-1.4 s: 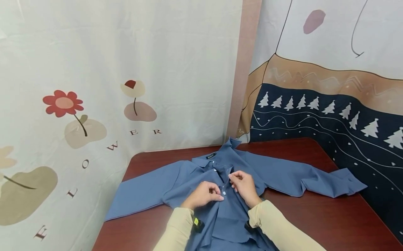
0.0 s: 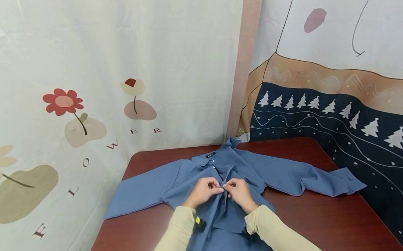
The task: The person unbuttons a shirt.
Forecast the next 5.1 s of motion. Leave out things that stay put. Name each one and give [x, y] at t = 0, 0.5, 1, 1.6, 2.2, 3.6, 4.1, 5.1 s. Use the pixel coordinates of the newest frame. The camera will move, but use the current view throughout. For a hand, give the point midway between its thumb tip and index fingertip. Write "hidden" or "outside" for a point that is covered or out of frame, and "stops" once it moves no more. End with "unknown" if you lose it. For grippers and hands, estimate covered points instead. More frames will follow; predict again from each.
left hand: [216, 190] [216, 188] [215, 187] [216, 187] [216, 186] [211, 183] [206, 188] [206, 179]
right hand: [219, 187] [219, 186] [218, 185] [218, 185] [218, 186] [222, 181] [232, 184] [244, 172]

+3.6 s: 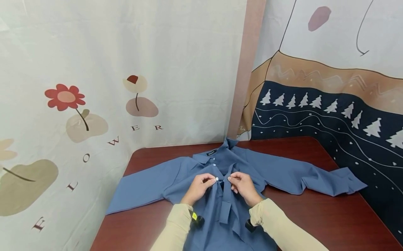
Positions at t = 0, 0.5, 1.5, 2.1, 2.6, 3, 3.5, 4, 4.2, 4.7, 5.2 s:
left hand: [211, 181] [207, 186] [206, 177] [204, 181] [198, 193] [185, 184] [189, 187] [190, 177] [190, 176] [202, 194] [201, 196]
right hand: [223, 179] [232, 182] [245, 170] [244, 180] [248, 192] [251, 187] [247, 182] [244, 171] [243, 169] [240, 192] [238, 195]

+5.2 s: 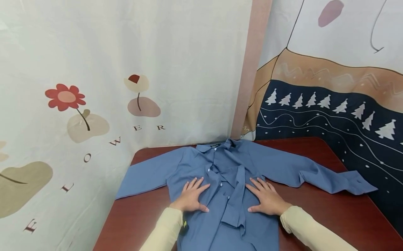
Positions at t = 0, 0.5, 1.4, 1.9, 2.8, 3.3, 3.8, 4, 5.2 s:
left hand: [204, 198] [201, 185] [220, 194] [221, 195] [220, 194] [219, 236] [207, 211] [205, 204] [182, 204]
right hand: [242, 197] [238, 183] [235, 205] [239, 207] [260, 196] [275, 199] [255, 197] [240, 203] [246, 198]

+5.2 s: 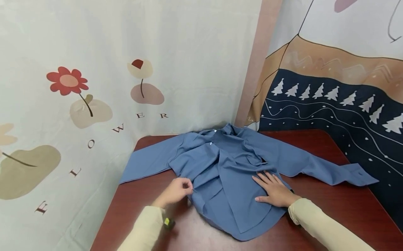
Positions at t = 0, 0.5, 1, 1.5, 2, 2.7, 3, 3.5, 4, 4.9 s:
left hand: [185, 192] [171, 206] [195, 182] [195, 174] [194, 171] stops
right hand: [248, 189] [246, 186] [216, 194] [211, 191] [210, 188] [206, 180] [207, 187] [211, 188] [223, 221] [184, 222]

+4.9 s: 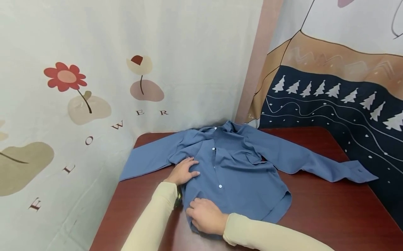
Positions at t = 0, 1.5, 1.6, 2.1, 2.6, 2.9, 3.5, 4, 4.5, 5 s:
blue button-up shirt: [227, 175] [223, 175] [223, 175] [224, 176] [224, 178] [224, 179] [224, 183] stops
left hand: [193, 168] [187, 176] [190, 176] [199, 189] [205, 175] [207, 181] [201, 175] [202, 181] [209, 207] [181, 164]
right hand: [185, 220] [216, 197] [224, 189] [242, 191] [243, 181] [250, 187] [245, 171] [246, 166] [232, 182] [210, 239]

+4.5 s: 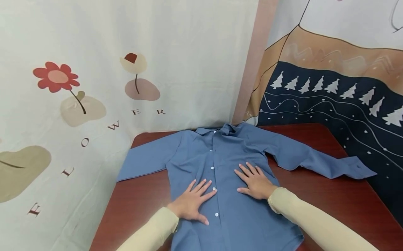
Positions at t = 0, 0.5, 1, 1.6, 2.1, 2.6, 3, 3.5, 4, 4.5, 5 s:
left hand: [208, 207] [179, 164] [166, 169] [164, 172] [163, 171] [161, 172] [177, 162] [191, 171] [194, 159] [192, 154] [197, 156]
right hand: [231, 181] [210, 240] [212, 245] [199, 249] [174, 249] [171, 249] [200, 214] [227, 194] [221, 181] [220, 184] [199, 209]

